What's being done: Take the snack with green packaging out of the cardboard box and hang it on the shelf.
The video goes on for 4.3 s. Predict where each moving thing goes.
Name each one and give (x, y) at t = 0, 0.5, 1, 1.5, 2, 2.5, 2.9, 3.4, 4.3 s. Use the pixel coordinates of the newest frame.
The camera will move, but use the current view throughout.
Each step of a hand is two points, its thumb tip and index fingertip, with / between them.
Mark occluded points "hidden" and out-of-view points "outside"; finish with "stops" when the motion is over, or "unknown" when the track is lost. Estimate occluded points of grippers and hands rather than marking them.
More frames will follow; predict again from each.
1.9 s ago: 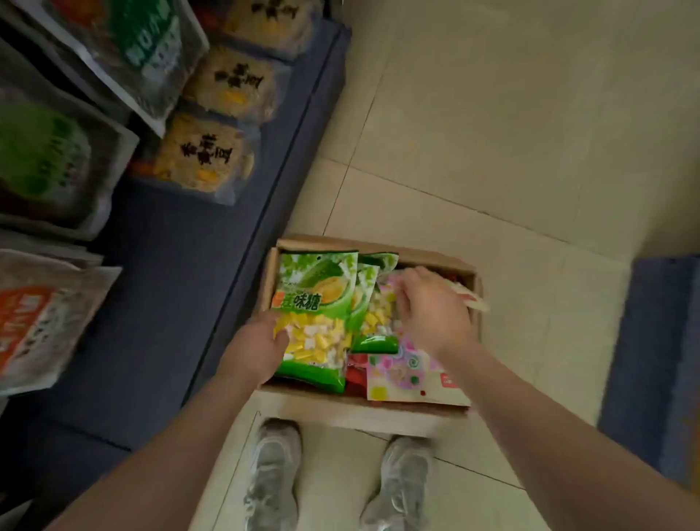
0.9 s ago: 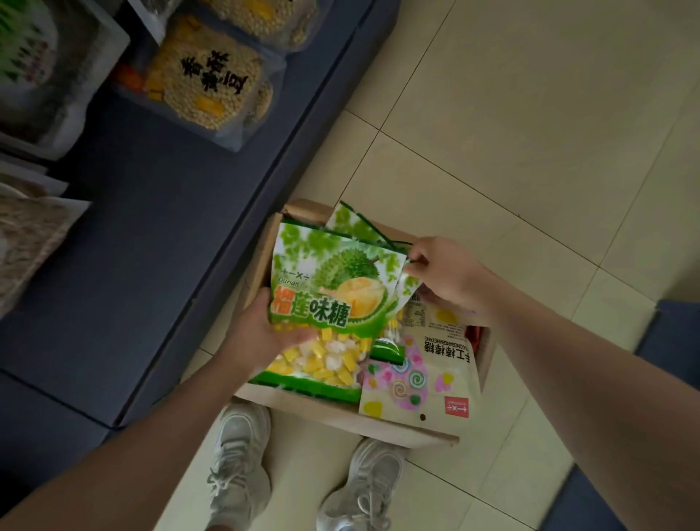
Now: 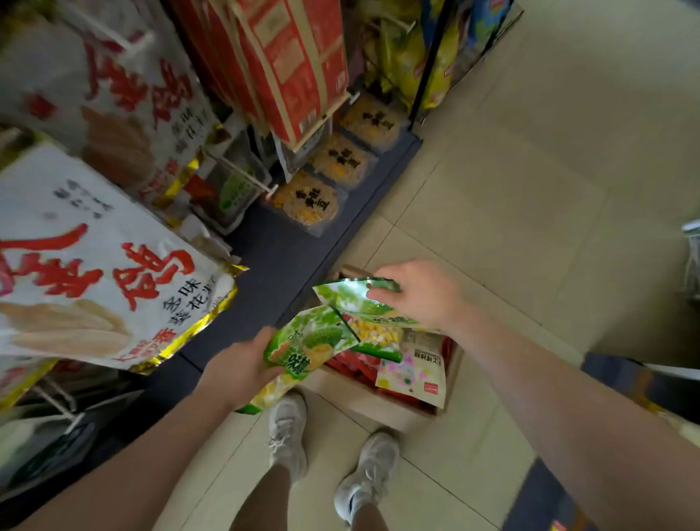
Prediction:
green durian candy bag: (300, 353) outside hidden hidden hidden hidden hidden hidden hidden
left hand: (289, 361)/(276, 327) outside unknown

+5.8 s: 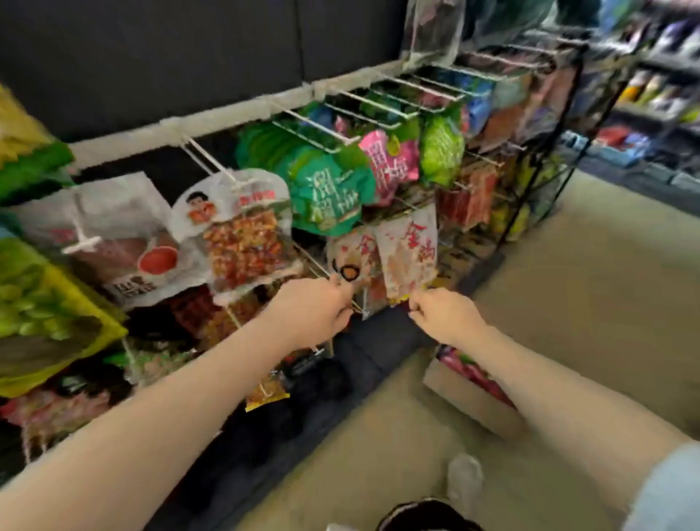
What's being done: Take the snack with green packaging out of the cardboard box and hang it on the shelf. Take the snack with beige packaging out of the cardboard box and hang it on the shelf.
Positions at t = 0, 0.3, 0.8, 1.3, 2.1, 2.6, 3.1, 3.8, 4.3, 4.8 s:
green durian candy bag: hidden (486, 344) (486, 344) (486, 348) (468, 316) (478, 243) (423, 221) outside outside outside
beige lollipop bag: hidden (524, 349) (524, 349) (515, 344) (523, 321) (555, 257) (495, 231) (207, 193) (22, 51) (28, 50)
left hand: (353, 300)/(343, 290) (456, 323)/(448, 318) (488, 334)/(483, 338) (478, 346)/(463, 340) (461, 323)/(447, 315) (467, 253)/(447, 236) (405, 240)/(371, 224) outside outside outside
right hand: (410, 308)/(415, 308) (561, 354)/(562, 361) (562, 325)/(556, 331) (513, 344)/(517, 345) (540, 309)/(538, 311) (551, 224)/(575, 225) (499, 196)/(494, 196) (127, 10)/(130, 36) outside outside

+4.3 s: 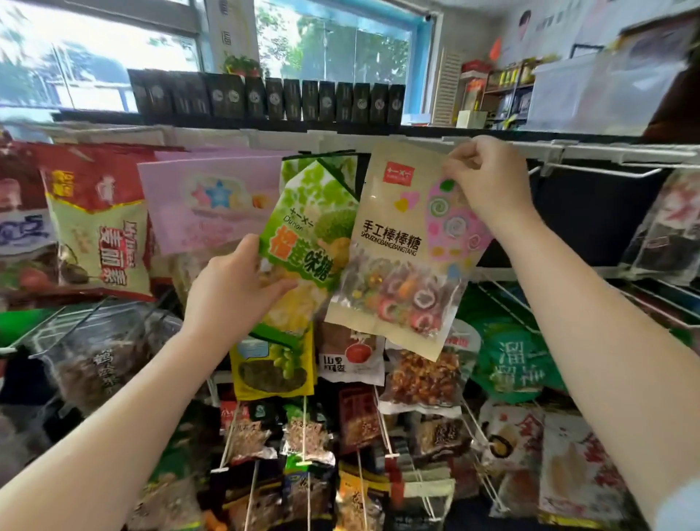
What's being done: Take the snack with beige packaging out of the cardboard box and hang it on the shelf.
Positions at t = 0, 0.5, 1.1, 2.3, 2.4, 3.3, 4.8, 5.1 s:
green durian candy bag: (306, 252) (309, 255) (311, 284) (309, 230) (310, 226) (313, 226) hidden hidden
beige lollipop bag: (410, 250) (402, 243) (419, 234) stops
left hand: (300, 274)/(263, 256) (303, 274)/(266, 261) (302, 304)/(263, 287) (293, 283)/(264, 264) (293, 280)/(263, 262) (301, 274)/(265, 255) outside outside
right hand: (440, 159)/(443, 160) (424, 162)/(422, 170) (395, 198)/(399, 203) (321, 163)/(320, 171) (321, 162)/(321, 167) (320, 156)/(324, 166) outside outside

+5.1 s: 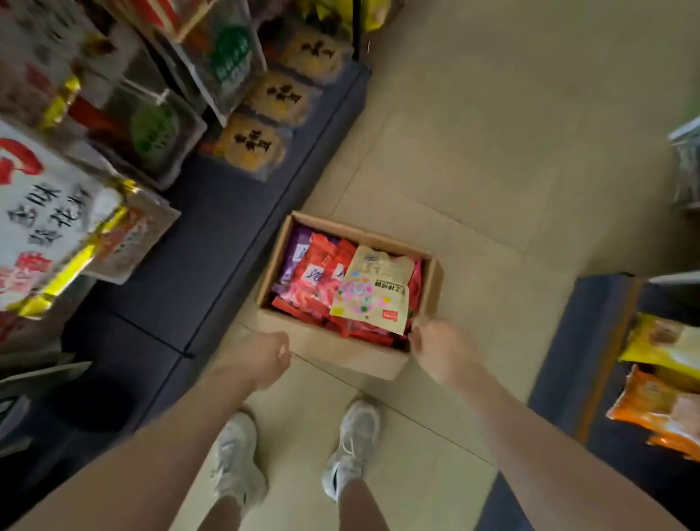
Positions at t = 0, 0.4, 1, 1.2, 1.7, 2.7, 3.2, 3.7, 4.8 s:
beige lollipop bag: (374, 289) (370, 284) (259, 281) hidden hidden hidden hidden hidden hidden
left hand: (287, 346)/(281, 354) (277, 335)/(277, 338) (198, 326)/(170, 269) unknown
right hand: (415, 330)/(415, 324) (376, 326)/(375, 315) (288, 214)/(292, 232) unknown

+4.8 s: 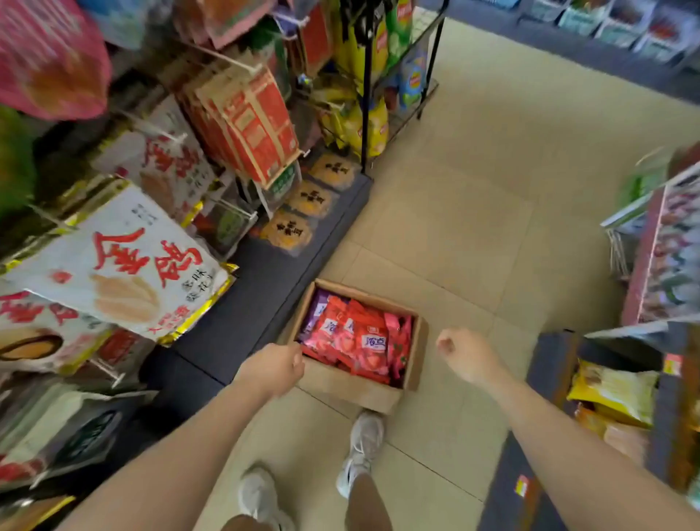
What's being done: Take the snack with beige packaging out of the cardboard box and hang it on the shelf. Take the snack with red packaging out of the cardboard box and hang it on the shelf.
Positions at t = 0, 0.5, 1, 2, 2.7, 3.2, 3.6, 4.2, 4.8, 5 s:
red strawberry candy bag: (373, 344) (373, 344) (370, 340) (370, 345) (365, 296) (210, 169) hidden hidden hidden hidden
red strawberry candy bag: (349, 332) (349, 332) (349, 332) (340, 326) (328, 298) (127, 238) hidden hidden hidden hidden
red strawberry candy bag: (326, 328) (326, 328) (332, 321) (329, 312) (312, 283) (66, 203) hidden hidden hidden hidden
left hand: (297, 356)/(294, 365) (319, 341)/(314, 331) (342, 334)/(318, 320) (310, 334)/(316, 319) (306, 304)/(296, 293) (84, 258)/(20, 237) unknown
right hand: (443, 342)/(439, 349) (370, 340)/(373, 341) (355, 335)/(368, 323) (379, 317)/(376, 312) (369, 290)/(373, 293) (173, 75)/(179, 88) unknown

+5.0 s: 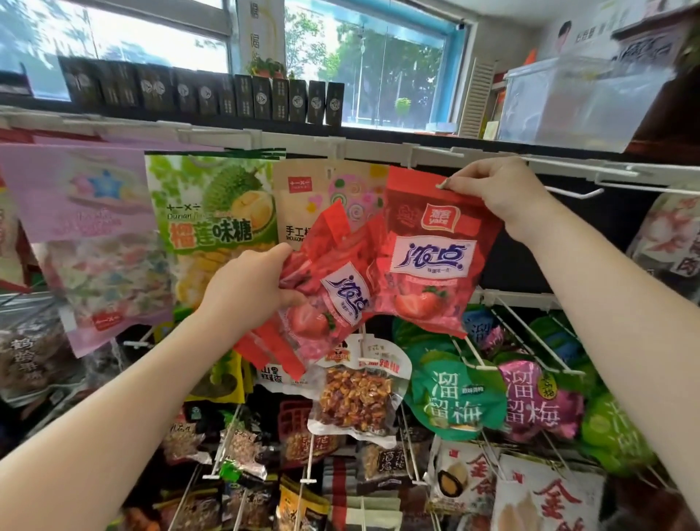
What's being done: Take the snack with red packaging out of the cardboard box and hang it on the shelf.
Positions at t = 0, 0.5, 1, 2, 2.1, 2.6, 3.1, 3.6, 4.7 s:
red strawberry candy bag: (432, 252) (415, 230) (405, 211) stops
red strawberry candy bag: (334, 293) (329, 293) (335, 317) (406, 255) (416, 251) (407, 236) (420, 214) hidden hidden
red strawberry candy bag: (306, 263) (295, 264) (295, 280) (318, 349) (314, 345) (279, 328) (355, 296) (421, 269) (410, 237)
left hand: (311, 295)/(284, 266) (301, 295)/(273, 272) (306, 317)/(268, 305) (337, 303)/(308, 300) (333, 306)/(306, 304) (285, 304)/(258, 304) (347, 277)/(339, 284) (404, 283)/(388, 258) (364, 293)/(351, 285)
right hand: (439, 182)/(442, 186) (423, 164)/(433, 175) (382, 247)/(379, 249) (444, 170)/(446, 185) (447, 166)/(452, 178) (424, 173)/(434, 184) (427, 222)/(425, 239) (442, 189)/(444, 194) (465, 230)/(485, 209)

